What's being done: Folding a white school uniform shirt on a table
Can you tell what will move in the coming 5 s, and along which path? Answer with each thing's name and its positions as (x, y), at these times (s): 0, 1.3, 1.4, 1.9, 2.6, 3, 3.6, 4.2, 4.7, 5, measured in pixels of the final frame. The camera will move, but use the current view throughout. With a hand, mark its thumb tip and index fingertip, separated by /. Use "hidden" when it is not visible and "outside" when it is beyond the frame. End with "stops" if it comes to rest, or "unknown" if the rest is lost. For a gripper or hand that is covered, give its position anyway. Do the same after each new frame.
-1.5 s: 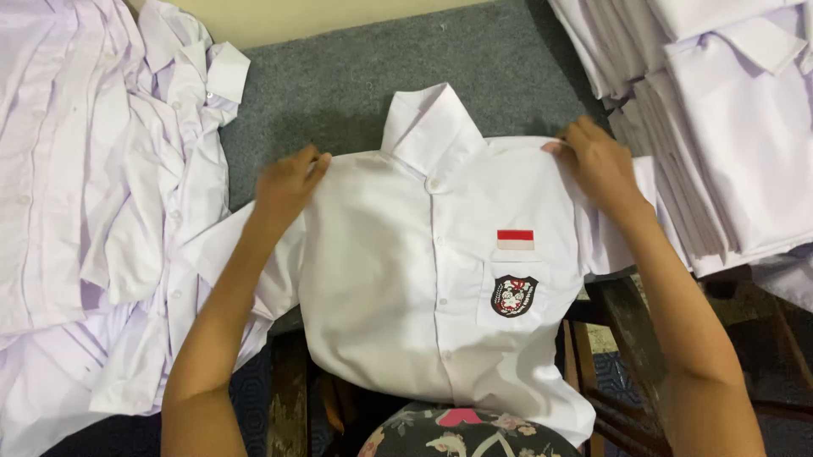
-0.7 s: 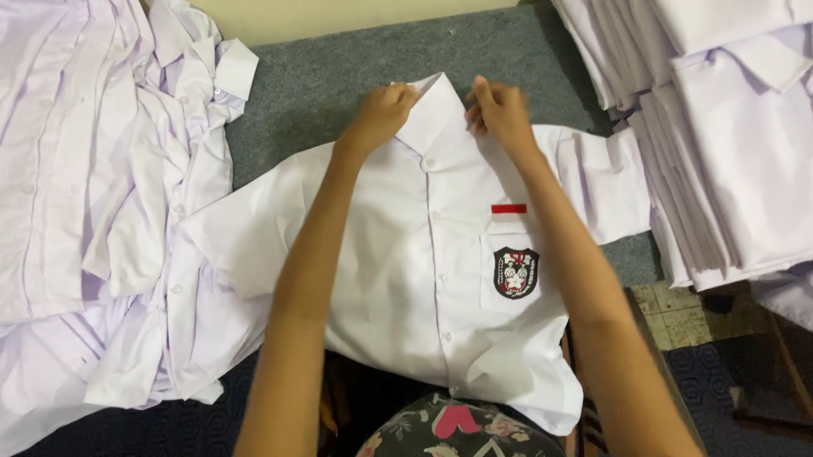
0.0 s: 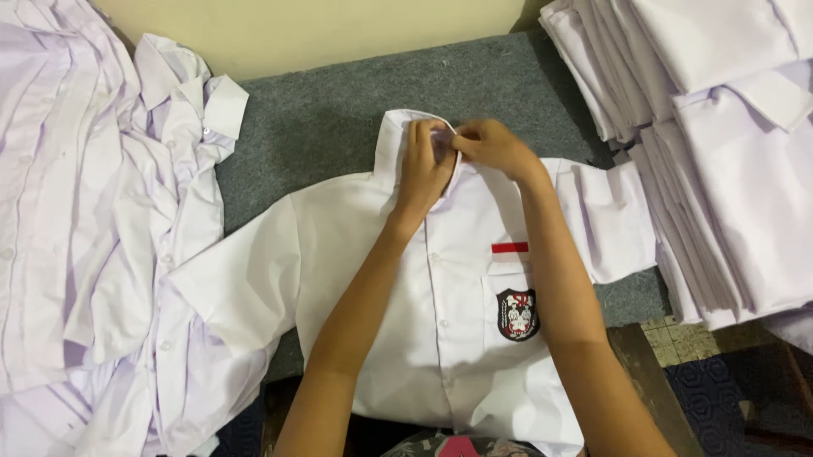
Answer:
white school uniform shirt with flag patch and badge: (436, 282) (439, 274) (438, 275) (436, 268) stops
left hand: (453, 146)/(444, 130) (456, 158)/(445, 130) (440, 152)/(441, 126) (427, 134)/(436, 124) (429, 156)/(432, 131) (432, 133)/(430, 138) (435, 142)/(428, 132) (451, 205)/(429, 201) stops
right hand: (446, 138)/(452, 141) (460, 134)/(452, 134) (460, 137)/(451, 141) (450, 173)/(440, 135) (452, 161)/(440, 145) (451, 175)/(434, 155) (448, 151)/(451, 146) (453, 155)/(451, 148) (455, 140)/(456, 145) (456, 131)/(452, 139)

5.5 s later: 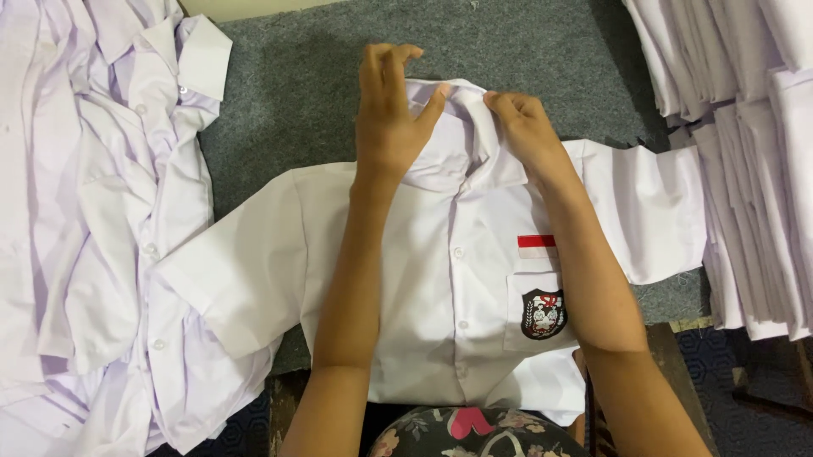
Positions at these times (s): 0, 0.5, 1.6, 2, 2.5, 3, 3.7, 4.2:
left hand: (444, 85)/(418, 57) (441, 77)/(400, 104) (415, 130)/(424, 68) (409, 140)/(429, 75) (422, 122)/(423, 130) (391, 142)/(391, 133) (436, 108)/(444, 122) (418, 134)/(418, 155)
right hand: (486, 93)/(501, 123) (497, 99)/(516, 128) (490, 96)/(488, 94) (460, 150)/(462, 111) (493, 102)/(486, 99) (499, 93)/(497, 96) (457, 132)/(455, 111) (470, 115)/(467, 104)

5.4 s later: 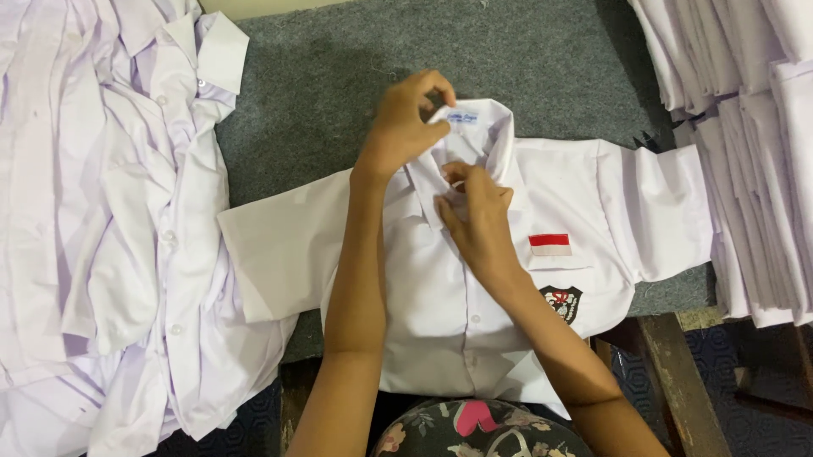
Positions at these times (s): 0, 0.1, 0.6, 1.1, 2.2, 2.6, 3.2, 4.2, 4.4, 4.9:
left hand: (443, 125)/(452, 107) (434, 118)/(448, 101) (453, 118)/(448, 99) (445, 106)/(453, 109) (429, 106)/(445, 93) (450, 122)/(448, 127) (420, 133)/(405, 146) (424, 122)/(415, 90) (449, 143)/(425, 101) (411, 142)/(407, 107)
right hand: (442, 199)/(450, 185) (448, 205)/(446, 182) (462, 195)/(475, 176) (552, 127)/(541, 115) (520, 98)/(511, 119) (517, 97)/(508, 109) (511, 94)/(524, 122) (486, 115)/(493, 87) (470, 127)/(481, 95) (470, 121)/(476, 92)

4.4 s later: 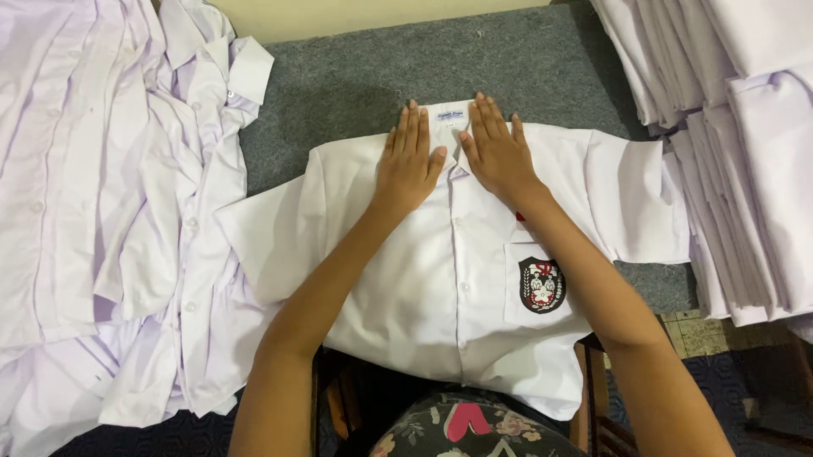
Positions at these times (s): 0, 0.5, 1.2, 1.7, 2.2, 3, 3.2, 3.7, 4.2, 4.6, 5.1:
left hand: (443, 149)/(423, 111) (410, 147)/(407, 116) (421, 186)/(406, 133) (407, 110)/(402, 118) (410, 102)/(407, 114) (483, 121)/(467, 129) stops
right hand: (461, 134)/(473, 108) (462, 128)/(468, 105) (441, 118)/(434, 114) (481, 94)/(487, 108) (489, 87)/(489, 96) (494, 209)/(495, 194) (494, 208)/(495, 205) (467, 260)/(462, 251) (468, 254)/(472, 252) (470, 271)/(472, 269) (556, 226)/(569, 230)

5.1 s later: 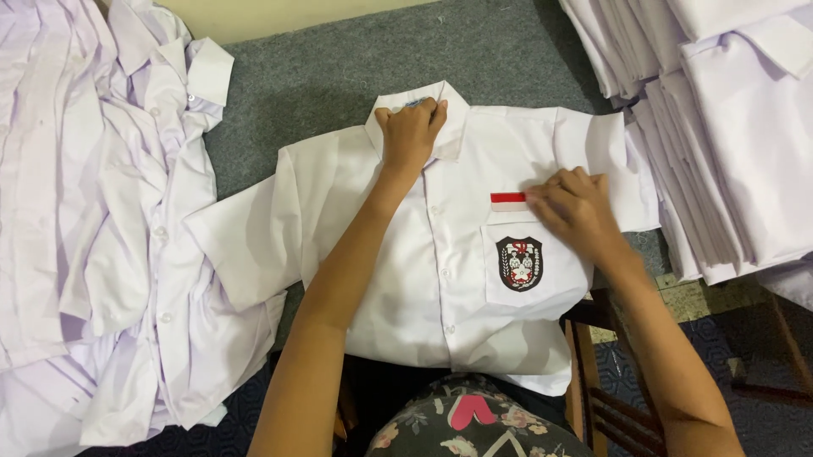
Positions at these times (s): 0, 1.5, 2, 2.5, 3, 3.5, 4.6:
left hand: (446, 103)/(436, 119) (411, 119)/(439, 88) (428, 102)/(431, 110) (391, 168)/(377, 126) (514, 140)/(517, 123) (586, 123)/(610, 71) (519, 69)/(523, 69)
right hand: (529, 205)/(541, 209) (642, 108)/(683, 125) (450, 128)/(449, 134) (447, 152)/(456, 117) (556, 257)/(569, 279) (580, 284)/(594, 304) (594, 301)/(568, 291)

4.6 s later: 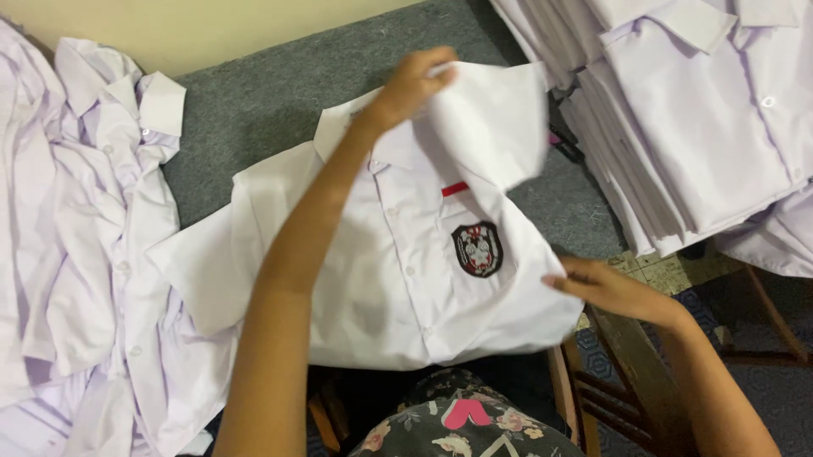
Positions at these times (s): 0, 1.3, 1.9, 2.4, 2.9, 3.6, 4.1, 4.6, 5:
white school uniform shirt with flag patch and badge: (404, 239) (344, 247) (396, 189) (326, 69) (329, 101) (358, 194) (365, 194) (372, 210) (372, 210)
left hand: (456, 71)/(461, 70) (281, 166)/(287, 148) (231, 72)/(219, 77) (183, 87)/(153, 75) (214, 198)/(193, 191) (265, 443)/(286, 395) (219, 310)/(177, 290) (221, 359)/(203, 342) (178, 146)/(177, 155)
right hand: (551, 285)/(529, 278) (413, 306)/(414, 261) (443, 147)/(426, 140) (397, 61)/(356, 50) (505, 111)/(496, 106) (591, 251)/(550, 231) (580, 225)/(597, 211) (598, 239)/(610, 213) (500, 68)/(498, 69)

